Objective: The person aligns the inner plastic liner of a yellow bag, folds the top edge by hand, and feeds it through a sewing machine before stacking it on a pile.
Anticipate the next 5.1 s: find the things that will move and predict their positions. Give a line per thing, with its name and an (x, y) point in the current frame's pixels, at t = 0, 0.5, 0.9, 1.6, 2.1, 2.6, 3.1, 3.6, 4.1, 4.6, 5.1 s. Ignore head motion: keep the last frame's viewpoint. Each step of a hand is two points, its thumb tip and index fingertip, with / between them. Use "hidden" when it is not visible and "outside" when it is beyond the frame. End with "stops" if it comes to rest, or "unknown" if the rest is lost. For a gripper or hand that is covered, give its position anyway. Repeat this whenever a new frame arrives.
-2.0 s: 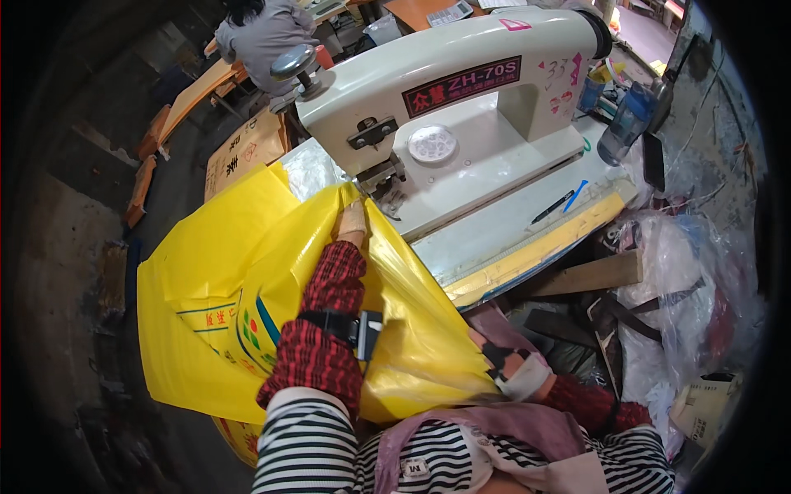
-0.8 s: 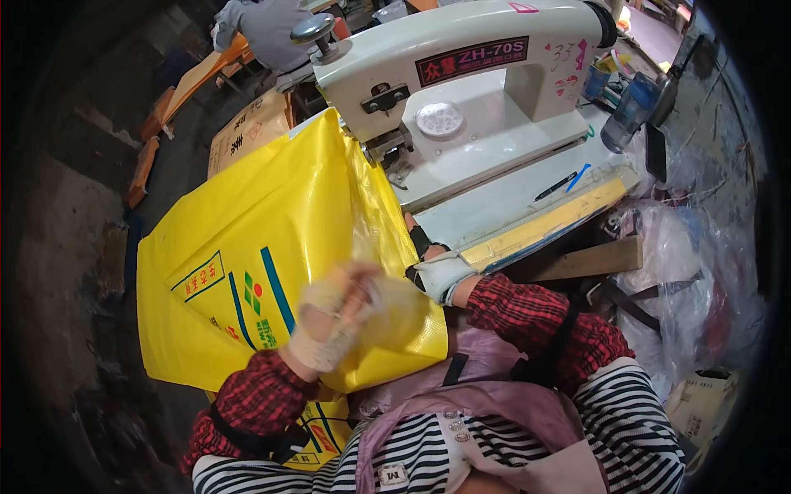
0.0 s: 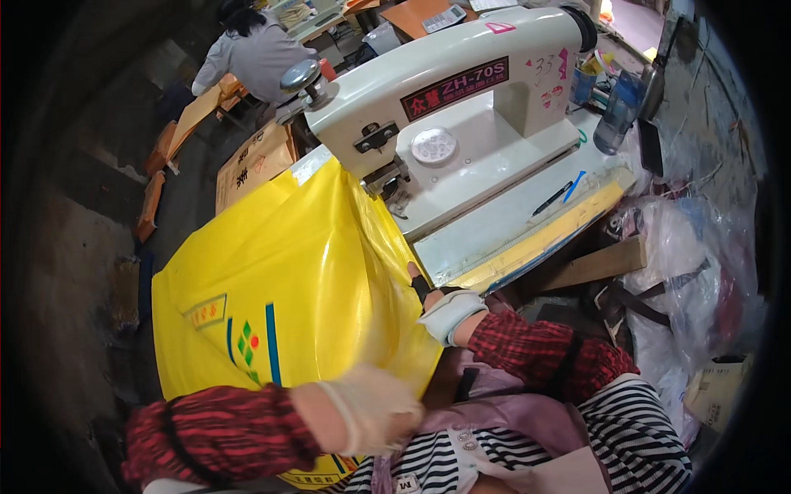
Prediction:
yellow printed woven bag with clear liner: (303, 290) (296, 267) (291, 254) (284, 251) (285, 227) (305, 245) (301, 260) (302, 252) (299, 250) (288, 252) (218, 231)
left hand: (394, 427)/(386, 422) (446, 381)/(439, 375) (399, 374)/(392, 365) (444, 361)/(443, 349) (389, 358)/(382, 346) (363, 284)/(371, 275) (386, 311)/(366, 280) (417, 308)/(414, 309) (458, 343)/(442, 327) (198, 247)/(198, 263) (100, 323)/(95, 310)
right hand: (425, 312)/(411, 267) (402, 300)/(402, 265) (396, 265)/(392, 220) (390, 273)/(396, 236) (400, 280)/(398, 230) (418, 313)/(421, 307) (442, 348)/(447, 345) (446, 351)/(440, 334) (450, 331)/(440, 316) (436, 327)/(439, 319) (427, 288)/(430, 281)

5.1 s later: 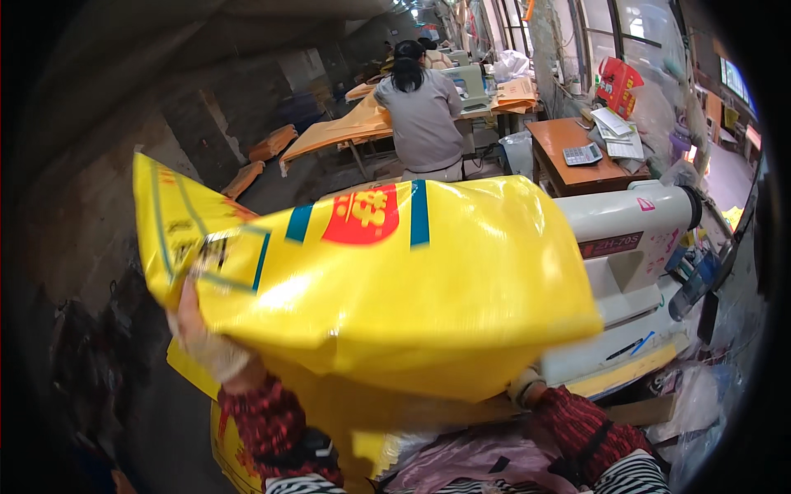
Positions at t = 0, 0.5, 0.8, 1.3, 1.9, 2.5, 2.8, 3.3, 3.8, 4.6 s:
yellow printed woven bag with clear liner: (365, 272) (309, 340) (302, 351) (298, 387) (302, 402) (272, 426) (254, 481) (274, 476) (283, 470) (275, 455)
yellow printed woven bag with clear liner: (340, 401) (340, 401) (340, 401) (340, 401) (340, 401) (340, 401) (340, 401) (340, 401) (340, 401) (313, 342)
left hand: (199, 282)/(196, 265) (272, 401)/(276, 397) (296, 405)/(296, 401) (248, 467)/(254, 461) (317, 410)/(297, 392) outside outside outside outside (410, 374)/(400, 375)
right hand: (496, 393)/(500, 388) (472, 384)/(473, 383) (442, 444)/(444, 431) (462, 376)/(463, 346) (507, 391)/(507, 379) (452, 412)/(455, 397) (380, 466)/(378, 460) (424, 430)/(426, 421) (431, 435)/(436, 430) (437, 408)/(426, 403)

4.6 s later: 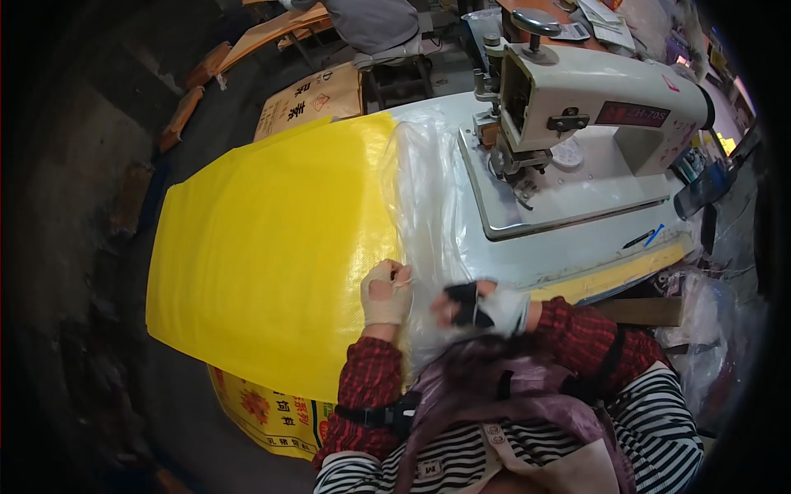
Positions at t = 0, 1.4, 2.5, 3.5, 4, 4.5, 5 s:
yellow printed woven bag with clear liner: (284, 253) (295, 269) (281, 273) (276, 313) (303, 324) (334, 306) (400, 269)
left hand: (409, 271)/(398, 273) (256, 323)/(252, 327) (268, 425)/(262, 412) (251, 443)/(231, 417) (200, 444)/(200, 423) (192, 172)/(178, 150) (469, 174)/(464, 169)
right hand: (454, 311)/(439, 305) (406, 208)/(420, 204) (353, 153)/(349, 147) (432, 293)/(421, 285) (477, 301)/(465, 296) (489, 358)/(484, 347) (546, 366)/(550, 335)

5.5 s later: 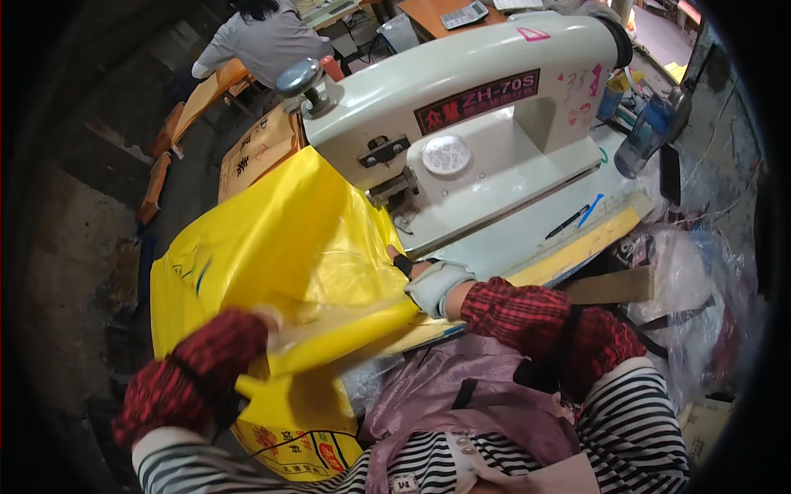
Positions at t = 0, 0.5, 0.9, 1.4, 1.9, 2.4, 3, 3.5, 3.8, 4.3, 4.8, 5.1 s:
yellow printed woven bag with clear liner: (303, 259) (300, 311) (287, 286) (288, 266) (280, 256) (279, 265) (285, 294) (276, 275) (271, 239) (275, 246) (286, 269) (282, 263)
left hand: (306, 344)/(305, 337) (428, 415)/(423, 384) (336, 388)/(337, 376) (385, 369)/(398, 356) (381, 370)/(369, 344) (389, 354)/(383, 321) (432, 438)/(428, 434) (437, 397)/(430, 389) (368, 389)/(362, 369) (391, 336)/(390, 333) (438, 378)/(438, 372) (351, 278)/(348, 267)
right hand: (409, 293)/(392, 249) (423, 324)/(416, 310) (394, 287)/(399, 256) (398, 319)/(396, 268) (390, 274)/(390, 266) (404, 298)/(388, 257) (399, 304)/(396, 266) (381, 294)/(384, 283) (391, 286)/(393, 238) (399, 312)/(406, 262) (396, 284)/(393, 236) (404, 339)/(405, 317)

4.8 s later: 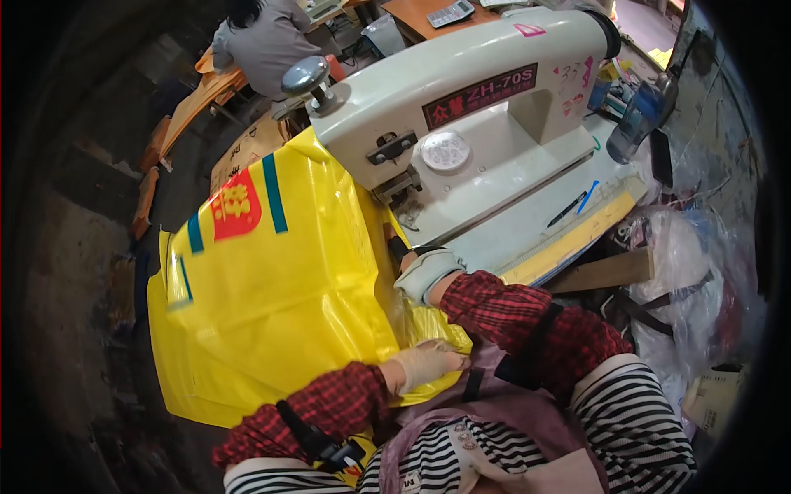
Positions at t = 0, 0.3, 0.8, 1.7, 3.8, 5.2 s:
yellow printed woven bag with clear liner: (297, 272) (296, 269) (302, 281) (309, 256) (166, 293) (280, 373)
left hand: (457, 371)/(456, 366) (366, 277)/(362, 266) (405, 291)/(399, 287) (446, 339)/(440, 325) (53, 329)/(58, 322) (260, 351)/(249, 346)
right hand: (407, 282)/(402, 234) (419, 336)/(418, 314) (429, 337)/(440, 323) (427, 293)/(431, 287) (410, 322)/(398, 308) (441, 266)/(432, 257)

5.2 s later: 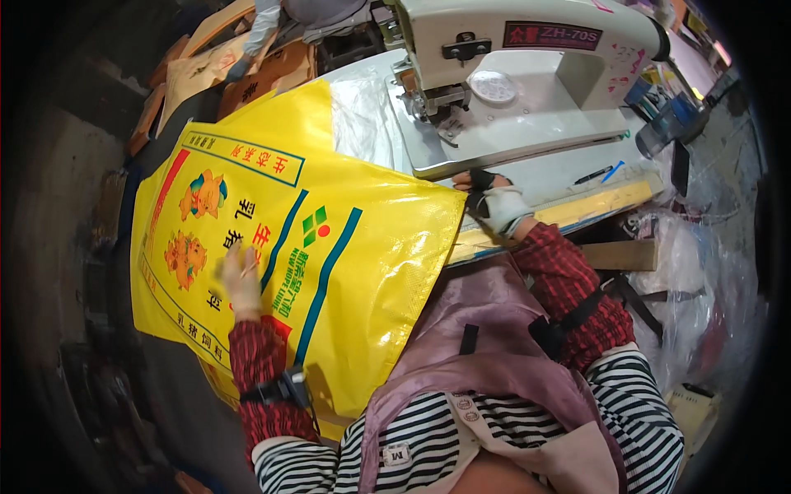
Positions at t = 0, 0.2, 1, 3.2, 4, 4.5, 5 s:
yellow printed woven bag with clear liner: (284, 259) (275, 268) (238, 391) (228, 393) stops
yellow woven bag with clear liner: (290, 117) (290, 117) (290, 117) (230, 210) (224, 221) (226, 220) (218, 228)
left hand: (251, 255)/(240, 249) (244, 366)/(250, 358) (344, 467)/(342, 469) (248, 222)/(254, 227) (222, 295)/(212, 298) (142, 292)/(147, 300) (134, 310)/(144, 316)
right hand: (469, 195)/(461, 184) (458, 188)/(456, 181) (345, 350)/(340, 341) (367, 202)/(369, 203) (298, 214)/(312, 211) (312, 122)/(324, 79) (319, 189)/(311, 181)

